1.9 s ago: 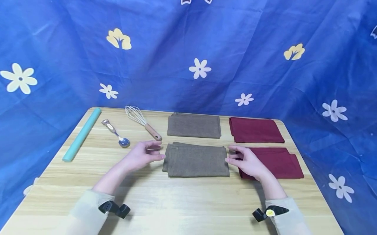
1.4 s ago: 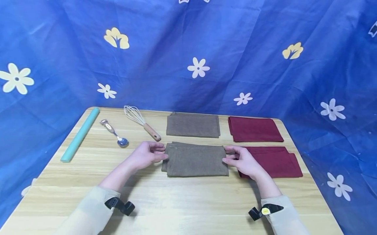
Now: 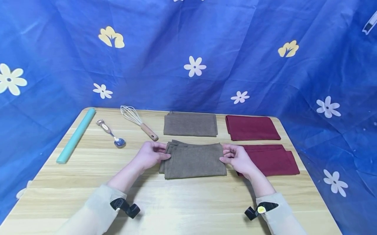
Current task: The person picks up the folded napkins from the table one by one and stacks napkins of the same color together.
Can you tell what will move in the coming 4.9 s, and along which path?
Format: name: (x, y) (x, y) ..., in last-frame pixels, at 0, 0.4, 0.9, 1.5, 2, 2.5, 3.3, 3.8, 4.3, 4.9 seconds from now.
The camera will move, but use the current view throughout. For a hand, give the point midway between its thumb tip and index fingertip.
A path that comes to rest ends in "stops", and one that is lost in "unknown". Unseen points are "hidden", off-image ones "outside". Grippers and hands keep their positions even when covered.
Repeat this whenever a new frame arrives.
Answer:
folded gray-brown napkin: (194, 160) (194, 160) (193, 158) (194, 145) (195, 131) (196, 121) (193, 119) (191, 122) stops
left hand: (159, 153) (159, 153) (157, 151) (155, 136) (156, 122) (159, 113) (158, 112) (157, 115) (156, 118) (156, 118)
right hand: (211, 153) (210, 154) (211, 152) (214, 141) (214, 127) (214, 118) (208, 117) (205, 120) stops

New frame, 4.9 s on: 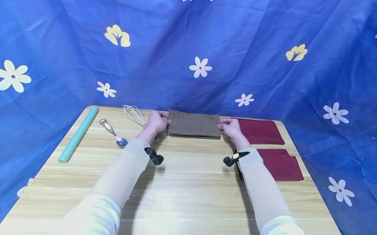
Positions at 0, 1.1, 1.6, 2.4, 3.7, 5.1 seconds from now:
left hand: (159, 119) (159, 119) (157, 118) (160, 122) (190, 140) (226, 161)
right hand: (209, 124) (209, 124) (212, 123) (225, 126) (263, 141) (281, 156)

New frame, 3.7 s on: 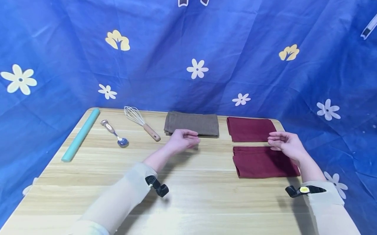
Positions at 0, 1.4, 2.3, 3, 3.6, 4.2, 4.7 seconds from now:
folded burgundy napkin: (266, 162) (266, 162) (266, 162) (267, 162) (266, 161) (260, 155) (256, 148)
left hand: (189, 139) (224, 158) (230, 159) (232, 158) (232, 156) (224, 149) (218, 143)
right hand: (260, 138) (278, 153) (279, 160) (279, 158) (279, 157) (274, 153) (272, 146)

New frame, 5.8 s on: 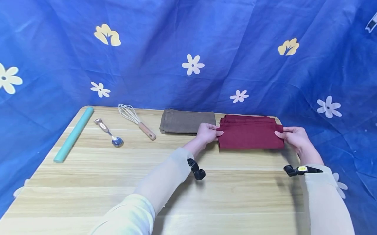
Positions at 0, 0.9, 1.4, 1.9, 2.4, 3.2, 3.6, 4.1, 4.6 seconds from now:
folded burgundy napkin: (250, 134) (251, 130) stops
left hand: (213, 131) (218, 125) stops
right hand: (268, 132) (268, 128) (267, 127) (269, 127) (268, 124) (269, 127) stops

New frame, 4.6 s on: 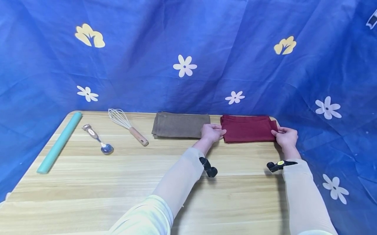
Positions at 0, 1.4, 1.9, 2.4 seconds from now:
left hand: (215, 130) (207, 125) (200, 120) (181, 114)
right hand: (266, 129) (267, 125) (256, 121) (239, 121)

